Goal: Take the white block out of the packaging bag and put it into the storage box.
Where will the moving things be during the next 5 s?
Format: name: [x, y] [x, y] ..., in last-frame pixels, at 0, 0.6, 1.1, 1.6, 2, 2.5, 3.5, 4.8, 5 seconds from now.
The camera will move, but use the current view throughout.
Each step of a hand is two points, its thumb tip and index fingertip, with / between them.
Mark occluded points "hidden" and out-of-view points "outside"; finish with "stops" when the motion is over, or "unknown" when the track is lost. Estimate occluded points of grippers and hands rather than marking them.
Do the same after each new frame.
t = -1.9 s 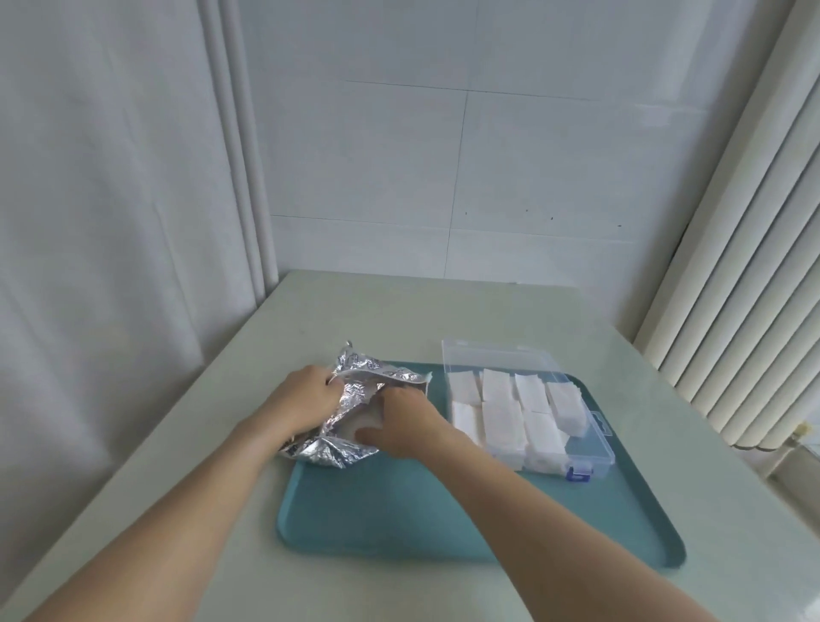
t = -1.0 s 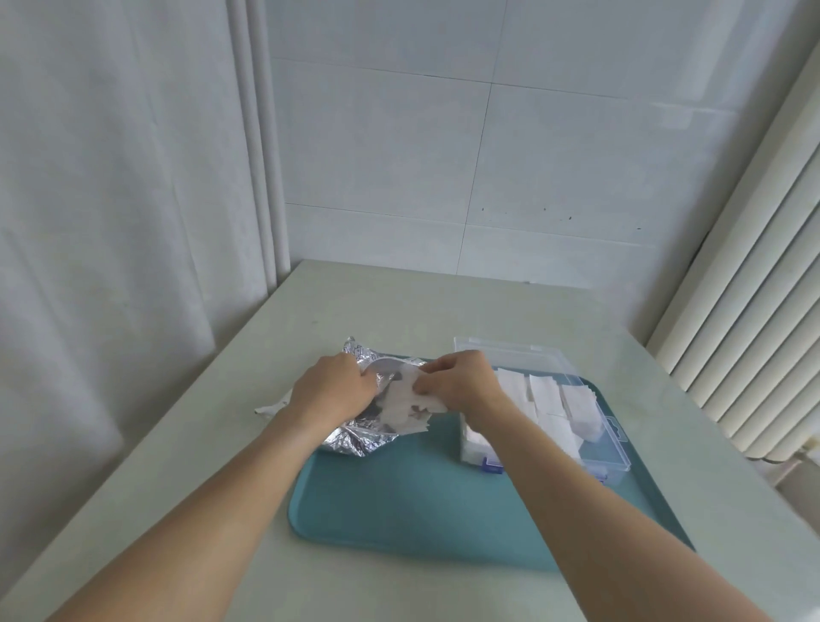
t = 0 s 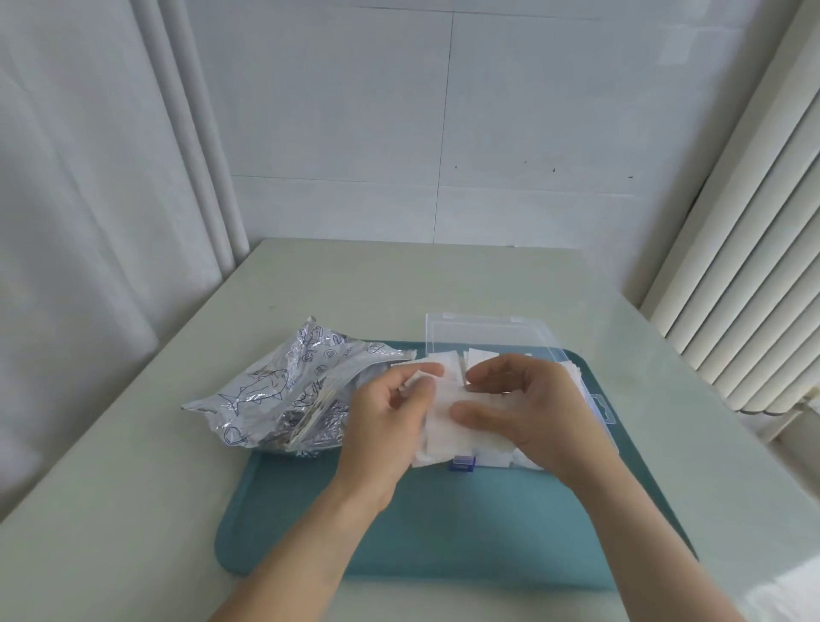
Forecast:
stack of white pads: [451, 421] [478, 396] [454, 387] [463, 418] [456, 414] [464, 397] [466, 427] [471, 465] [467, 459]
left hand: [425, 380]/[444, 371] [444, 401]/[459, 389] [479, 423]/[465, 389] [457, 412]/[443, 369] [420, 381]/[446, 377] [420, 385]/[451, 382] [451, 423]/[469, 453] [471, 456]/[472, 493] [462, 445]/[463, 480]
right hand: [452, 411]/[467, 383] [489, 373]/[509, 359] [471, 376]/[491, 365] [474, 408]/[490, 396] [461, 425]/[466, 410] [479, 398]/[482, 393] [510, 417]/[498, 408] [493, 462]/[494, 416] [527, 406]/[540, 383]

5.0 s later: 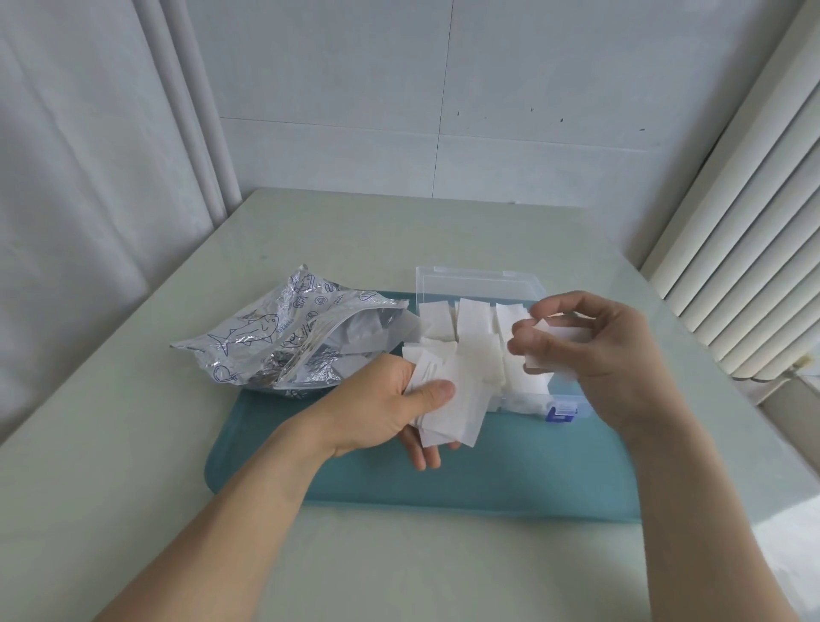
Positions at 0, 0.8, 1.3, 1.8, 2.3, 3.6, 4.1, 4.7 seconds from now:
stack of white pads: [454, 400] [446, 365] [456, 415] [450, 403] [447, 450] [413, 358] [385, 358] [401, 365]
left hand: [449, 386]/[449, 420] [454, 365]/[465, 376] [464, 400]/[469, 440] [461, 377]/[466, 427] [451, 427]/[477, 455] [405, 314]/[449, 352] [425, 350]/[446, 346] [447, 379]/[465, 365]
right hand: [515, 346]/[530, 325] [460, 354]/[468, 324] [456, 435]/[453, 372] [437, 409]/[448, 338] [451, 388]/[428, 354] [410, 330]/[447, 336] [390, 433]/[384, 282] [387, 433]/[376, 317]

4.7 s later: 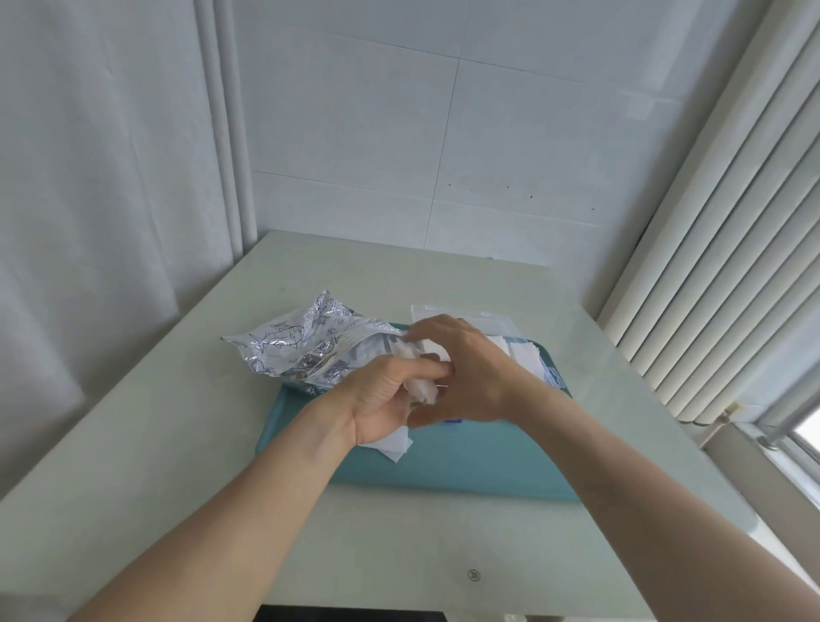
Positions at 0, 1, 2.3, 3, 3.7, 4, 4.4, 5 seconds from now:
silver foil packaging bag: [314, 344] [314, 344] [314, 344] [314, 344] [314, 344] [314, 344] [328, 336] [314, 323]
stack of white pads: [423, 369] [336, 395] [495, 386] [568, 370] [539, 399] stops
few loose white pads: [392, 444] [397, 461] hidden hidden hidden hidden hidden hidden
left hand: [460, 377]/[471, 370] [377, 391]/[360, 392] [523, 405]/[532, 401] [518, 359]/[509, 356] [487, 369]/[490, 357] [500, 322]/[490, 324] [334, 332]/[306, 325] [330, 304]/[340, 330]
right hand: [410, 422]/[401, 335] [393, 472]/[410, 451] [480, 436]/[474, 354] [561, 363]/[559, 357] [542, 379]/[546, 375] [540, 399]/[533, 381] [369, 370]/[362, 360] [280, 353]/[311, 327]

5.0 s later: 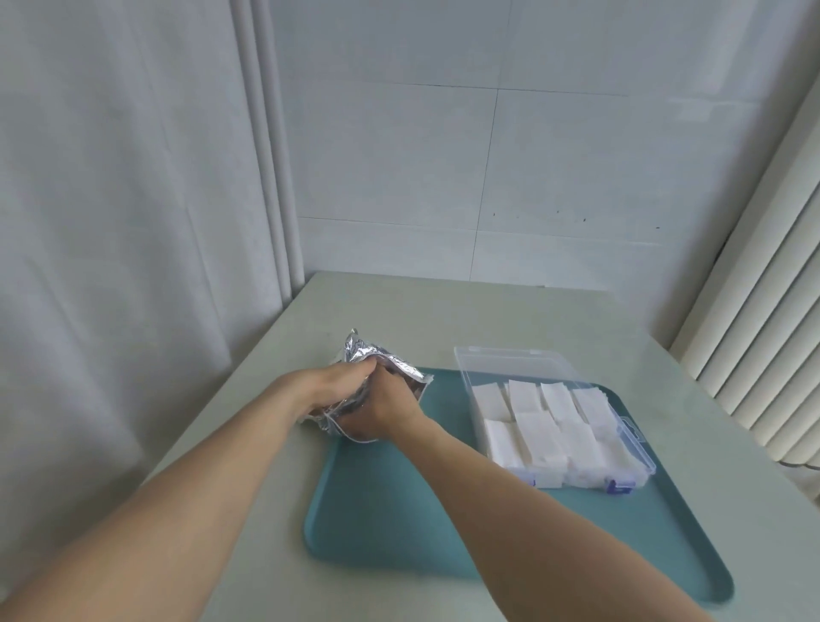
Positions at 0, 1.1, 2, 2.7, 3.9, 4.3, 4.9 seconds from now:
silver foil packaging bag: [359, 378] [345, 399] [360, 374] [383, 387] [380, 400] stops
stack of white pads: hidden hidden [500, 379] [496, 391] [548, 405] [511, 433] [539, 421]
few loose white pads: hidden hidden [403, 460] [417, 451] [488, 430] hidden hidden
left hand: [374, 358]/[386, 383] [335, 360]/[328, 376] [424, 422]/[399, 388] [397, 446]/[397, 445] [476, 436]/[485, 433] [494, 459]/[492, 456] [477, 449]/[490, 440]
right hand: [325, 411]/[356, 379] [360, 435]/[349, 429] [490, 375]/[486, 369] [481, 385]/[480, 379] [537, 405]/[526, 395] [489, 426]/[492, 437] [519, 414]/[517, 410]

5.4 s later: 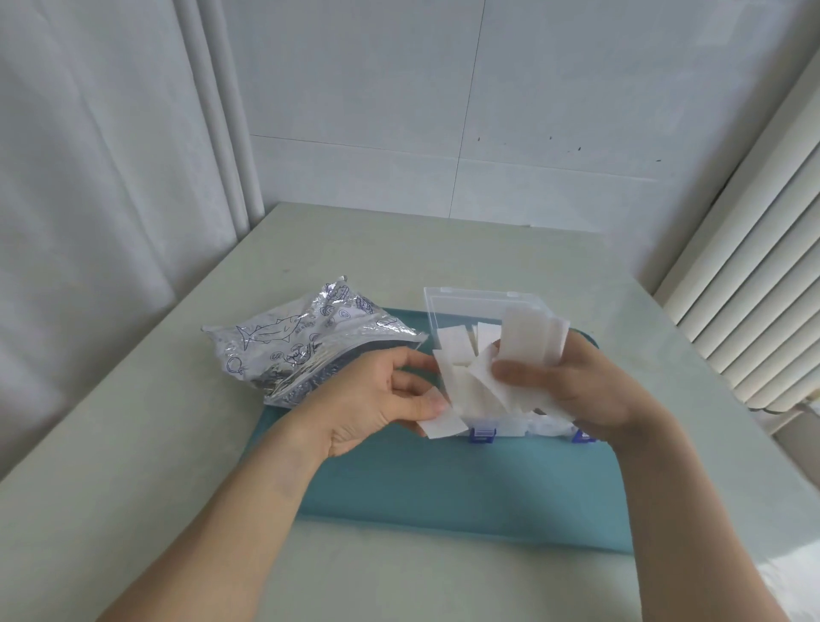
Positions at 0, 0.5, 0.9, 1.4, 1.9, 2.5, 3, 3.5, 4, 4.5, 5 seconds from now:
stack of white pads: [506, 369] [471, 387] [472, 385] [470, 367] [491, 370] [471, 368] [460, 354] [444, 368] [440, 365] [438, 363] [437, 372]
single white pad: hidden [434, 430] [442, 438] [442, 425] [443, 411] [437, 464] stops
left hand: [443, 410]/[448, 378] [430, 395]/[437, 400] [423, 350]/[447, 393] [428, 371]/[447, 388] [434, 404]/[437, 376] [438, 357]/[441, 340] [418, 348]/[443, 353] [413, 343]/[427, 358] [412, 339]/[428, 358] [422, 340]/[445, 357] [444, 363]/[452, 368]
right hand: [491, 373]/[493, 367] [456, 390]/[458, 391] [452, 389]/[460, 390] [445, 368]/[451, 371] [467, 368]/[472, 365] [438, 355]/[451, 360] [450, 332]/[446, 342] [433, 371]/[433, 364] [438, 360]/[444, 370] [427, 357]/[446, 363] [422, 374]/[436, 364]

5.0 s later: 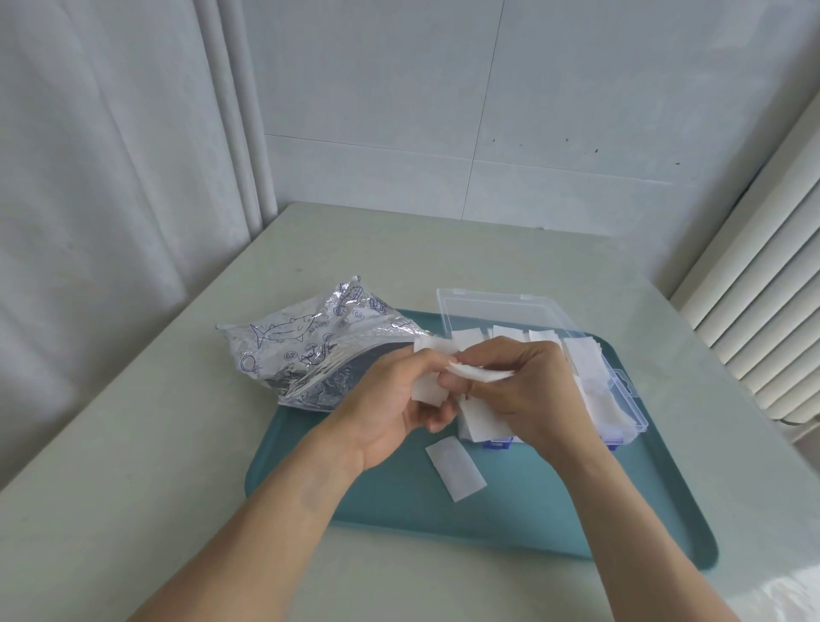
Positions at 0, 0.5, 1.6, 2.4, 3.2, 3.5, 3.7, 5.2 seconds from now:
stack of white pads: [455, 376] [432, 344] [434, 347] [446, 439] [460, 376] [452, 366] [442, 395] [458, 427]
single white pad: [456, 468] [456, 468] [456, 468] [456, 468] [456, 468] [456, 468] [456, 468] [462, 427]
left hand: [462, 366]/[470, 372] [427, 337]/[431, 350] [436, 342]/[429, 361] [476, 379]/[494, 447] [480, 402]/[474, 399] [462, 347]/[466, 379] [459, 340]/[501, 385] [482, 379]/[494, 445]
right hand: [439, 377]/[454, 367] [484, 342]/[474, 372] [460, 363]/[482, 401] [442, 437]/[453, 391] [519, 298]/[508, 306] [488, 360]/[491, 355] [443, 379]/[465, 370] [483, 423]/[485, 391]

